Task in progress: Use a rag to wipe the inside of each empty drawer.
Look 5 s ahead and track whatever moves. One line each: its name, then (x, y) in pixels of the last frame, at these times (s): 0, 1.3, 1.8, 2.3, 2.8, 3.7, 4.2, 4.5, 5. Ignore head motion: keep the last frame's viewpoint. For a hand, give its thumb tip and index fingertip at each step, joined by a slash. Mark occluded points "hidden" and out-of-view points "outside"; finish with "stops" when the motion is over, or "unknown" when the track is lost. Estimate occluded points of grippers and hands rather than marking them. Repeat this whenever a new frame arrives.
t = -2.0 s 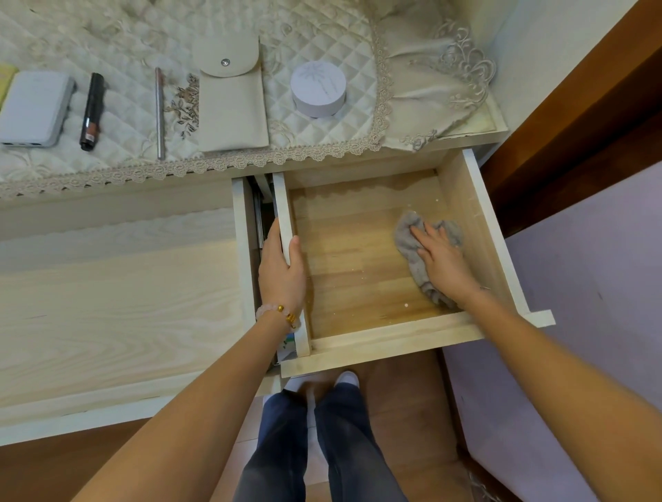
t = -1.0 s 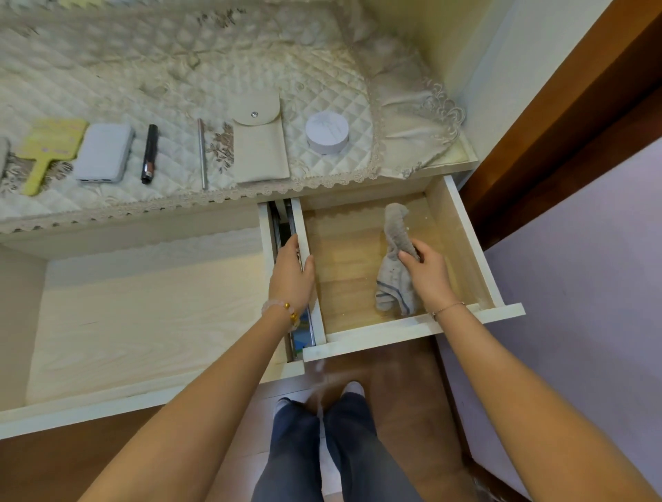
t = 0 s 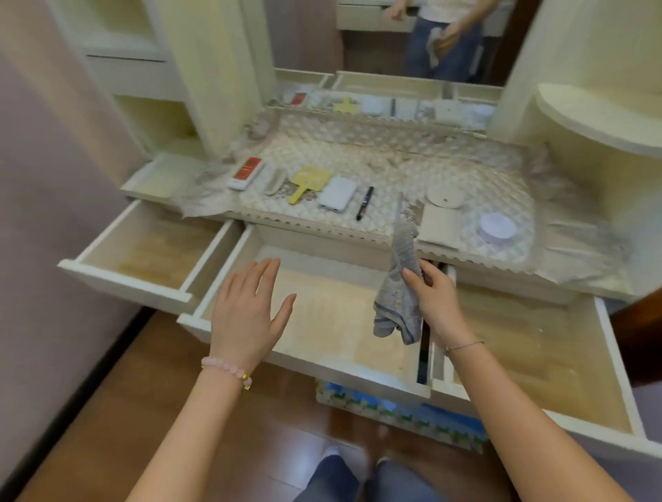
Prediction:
gray rag: (399, 288) outside hidden hidden hidden hidden hidden hidden hidden
right hand: (403, 269)/(396, 275) outside unknown

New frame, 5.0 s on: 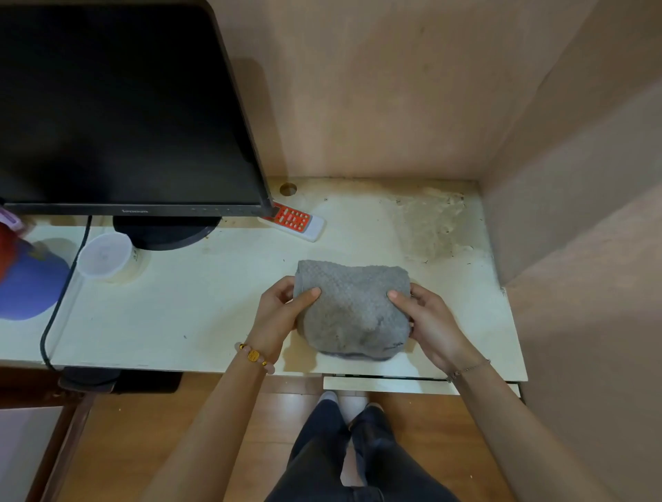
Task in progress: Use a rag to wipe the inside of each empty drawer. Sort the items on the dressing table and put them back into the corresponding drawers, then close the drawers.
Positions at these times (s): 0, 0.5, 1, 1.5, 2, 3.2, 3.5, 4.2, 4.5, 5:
left hand: (317, 290)/(317, 288) (315, 291)/(311, 287) (321, 319)/(307, 290) (299, 312)/(294, 284) (293, 285)/(278, 254) (457, 304)/(479, 255) outside unknown
right hand: (389, 292)/(383, 284) (384, 292)/(381, 279) (378, 311)/(395, 295) (385, 317)/(402, 289) (420, 273)/(435, 234) outside unknown

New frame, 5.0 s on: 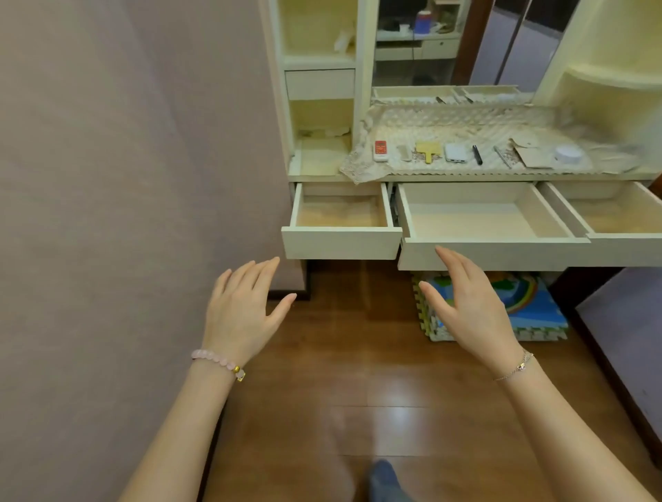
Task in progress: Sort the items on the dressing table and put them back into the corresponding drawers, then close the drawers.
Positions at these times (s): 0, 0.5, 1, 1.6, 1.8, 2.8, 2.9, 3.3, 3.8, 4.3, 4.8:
red and white remote control with display: (381, 150) (381, 150) (381, 150) (381, 150) (381, 150) (384, 146) (385, 146) (396, 137) (413, 139) (414, 144) (404, 143)
left hand: (290, 293)/(272, 265) (346, 225)/(331, 211) (369, 184)/(357, 177) (367, 154)/(359, 151) (370, 152)/(363, 146) (387, 154)/(377, 153) (386, 153)/(377, 153) (396, 146)/(391, 147) (413, 149)/(406, 148) (416, 154)/(408, 154) (407, 154)/(397, 154)
right hand: (422, 281)/(438, 244) (432, 216)/(445, 194) (437, 181)/(448, 164) (418, 153)/(427, 141) (415, 151)/(424, 140) (426, 154)/(435, 146) (429, 155)/(438, 147) (449, 155)/(460, 146) (460, 147)/(473, 146) (448, 156)/(459, 159) (459, 160)/(459, 164)

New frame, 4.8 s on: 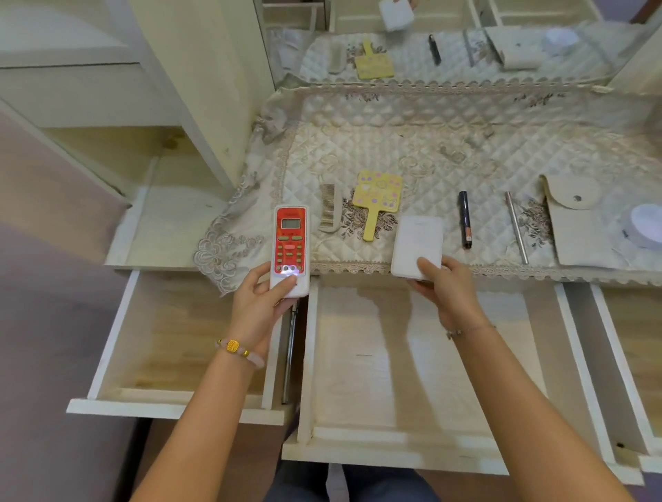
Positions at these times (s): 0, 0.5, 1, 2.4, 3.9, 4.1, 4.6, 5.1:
red and white remote control with display: (290, 249) (188, 305) (168, 320) (188, 320) stops
white power bank: (417, 246) (296, 307) (237, 337) (236, 325) stops
left hand: (292, 279)/(283, 261) (181, 336)/(175, 317) (155, 343)/(158, 331) (175, 333)/(169, 321) (330, 281)/(312, 253) (348, 271)/(328, 246) (329, 248)/(310, 231) (313, 237)/(298, 224)
right hand: (418, 261)/(422, 258) (294, 325)/(301, 315) (228, 351)/(244, 343) (233, 330)/(251, 317) (459, 287)/(483, 255) (471, 276)/(492, 246) (408, 240)/(421, 220) (366, 226)/(377, 232)

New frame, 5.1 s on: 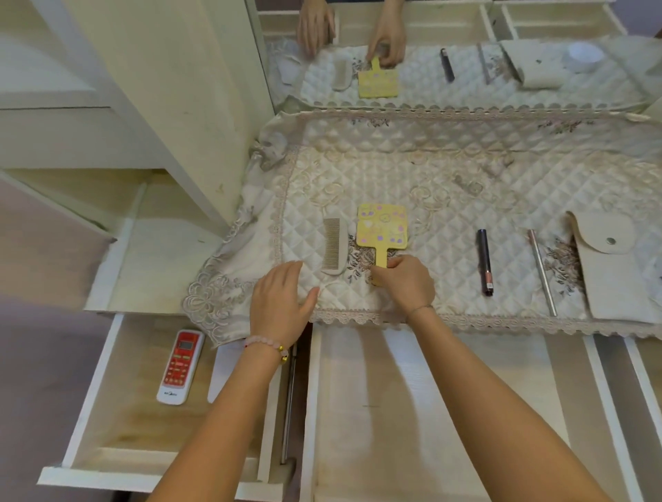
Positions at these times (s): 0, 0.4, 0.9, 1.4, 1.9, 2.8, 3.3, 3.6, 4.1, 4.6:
beige comb: (334, 245) (335, 241) (347, 255) (353, 352) (363, 401) (355, 400) (350, 394) stops
yellow hand mirror: (382, 230) (387, 234) (428, 257) (447, 347) (428, 396) (409, 391) stops
left hand: (316, 285)/(299, 266) (346, 256)/(319, 245) (343, 276)/(329, 271) (351, 387)/(338, 373) (368, 427)/(356, 416) (347, 429)/(345, 422) (365, 420)/(355, 391) (376, 427)/(352, 388) (425, 431)/(397, 373) (491, 400)/(462, 342)
right hand: (375, 268)/(388, 278) (385, 270)/(389, 270) (423, 302)/(427, 300) (448, 405)/(456, 403) (432, 445)/(438, 446) (419, 445)/(423, 437) (467, 427)/(474, 396) (525, 436)/(543, 394) (580, 465)/(616, 419) outside

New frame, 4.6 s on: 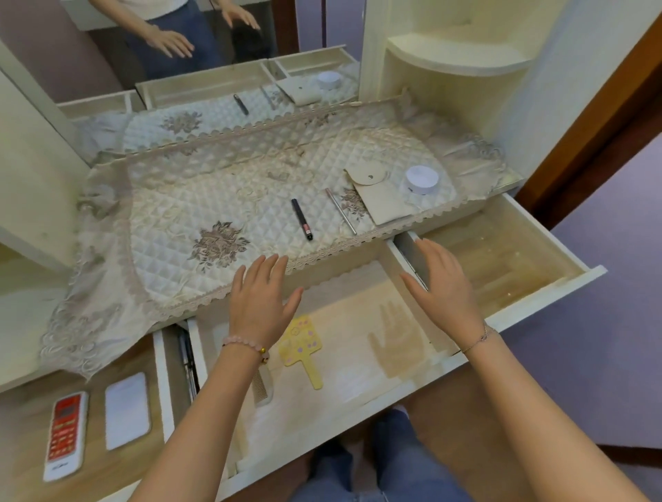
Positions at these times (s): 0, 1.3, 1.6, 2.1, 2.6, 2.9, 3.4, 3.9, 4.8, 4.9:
black cosmetic pen: (301, 219) (301, 214) (302, 213) (299, 214) (307, 229) (325, 272) (347, 278) (409, 256) (452, 272) (452, 273)
thin silver cosmetic pencil: (340, 211) (338, 203) (338, 201) (342, 202) (364, 216) (373, 251) (400, 261) (457, 242) (481, 257) (476, 260)
left hand: (299, 285)/(280, 264) (314, 225)/(300, 230) (307, 228)/(302, 231) (303, 231)/(300, 235) (310, 251)/(309, 250) (327, 295)/(325, 294) (346, 302)/(350, 298) (407, 279)/(412, 276) (460, 285)/(456, 289) (458, 286)/(454, 291)
right hand: (403, 272)/(419, 239) (342, 222)/(349, 219) (347, 219)/(352, 221) (350, 221)/(355, 222) (369, 236)/(372, 239) (381, 271)/(382, 275) (406, 281)/(402, 281) (460, 260)/(454, 260) (483, 270)/(478, 271) (477, 274)/(474, 275)

